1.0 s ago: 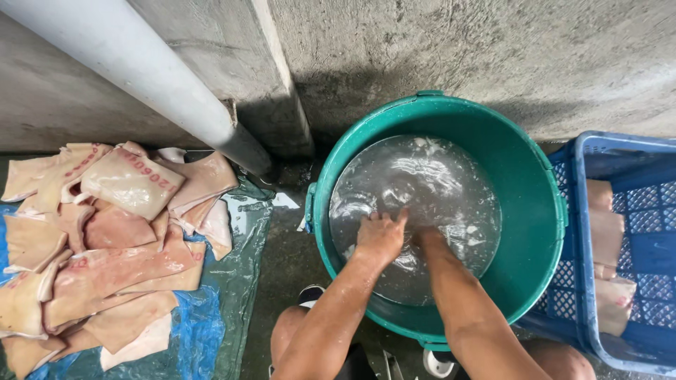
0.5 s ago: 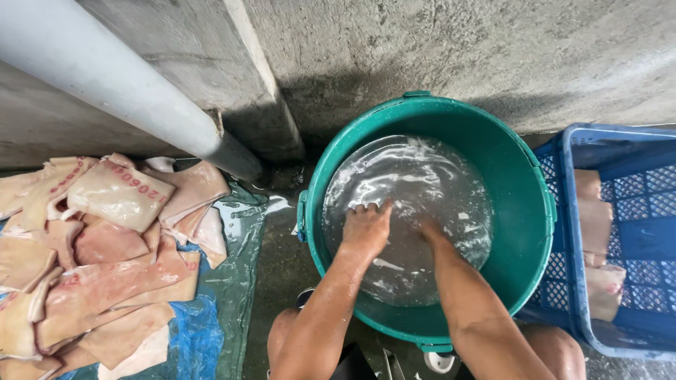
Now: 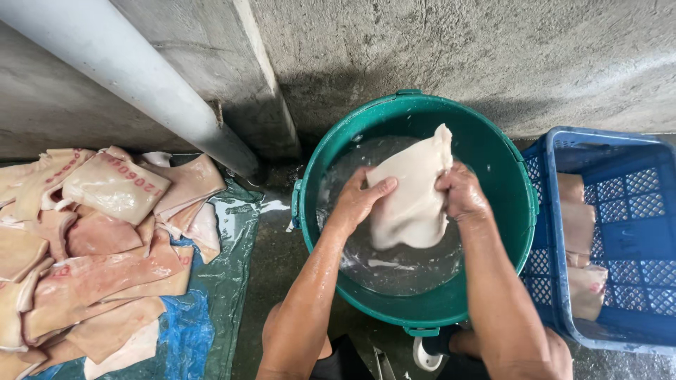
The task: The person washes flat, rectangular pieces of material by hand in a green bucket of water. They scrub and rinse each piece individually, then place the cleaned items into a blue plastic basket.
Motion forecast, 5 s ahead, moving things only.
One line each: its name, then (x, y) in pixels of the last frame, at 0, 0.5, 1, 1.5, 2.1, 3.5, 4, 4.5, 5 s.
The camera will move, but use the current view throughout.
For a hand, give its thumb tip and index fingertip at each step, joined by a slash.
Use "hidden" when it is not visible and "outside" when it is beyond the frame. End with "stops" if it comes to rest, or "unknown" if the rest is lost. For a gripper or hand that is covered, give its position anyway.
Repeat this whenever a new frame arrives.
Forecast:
pale pork skin piece with a pointed corner: (410, 193) (382, 197) (360, 190) (377, 216) (362, 180) (383, 252) (376, 253) (382, 255) (391, 223)
rectangular pork skin piece: hidden hidden hidden hidden (401, 184) (359, 201) (350, 193) (349, 189) (346, 173)
left hand: (394, 184)/(372, 166) (372, 183)/(368, 175) (365, 191)/(359, 188) (385, 203)/(375, 202) (369, 187)/(373, 173) (356, 192)/(358, 186) (350, 184)/(353, 179) (340, 179)/(345, 167) (307, 175)/(328, 156)
right hand: (440, 178)/(433, 166) (416, 194)/(420, 195) (387, 182)/(394, 169) (424, 229)/(434, 222) (399, 171)/(398, 158) (364, 191)/(355, 174) (363, 216)/(355, 216) (343, 213)/(334, 211) (395, 202)/(386, 198)

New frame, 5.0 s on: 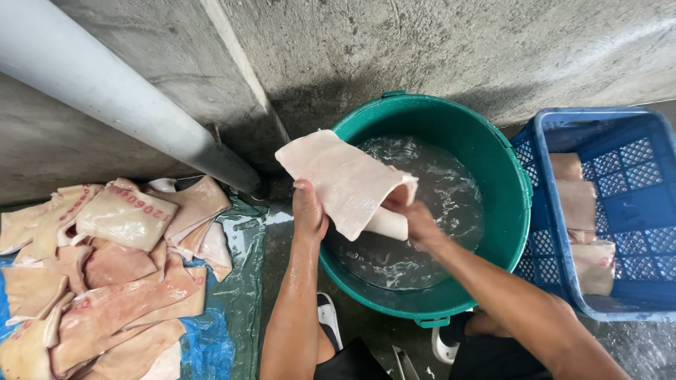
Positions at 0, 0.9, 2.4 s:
pale pork skin piece with a pointed corner: (387, 224) (369, 205) hidden
rectangular pork skin piece: (338, 179) (394, 172) (455, 228)
left hand: (300, 185)/(320, 165) (351, 210)/(339, 194) (461, 249)/(459, 234)
right hand: (391, 203)/(382, 200) (415, 240)/(405, 227) (463, 209)/(475, 203)

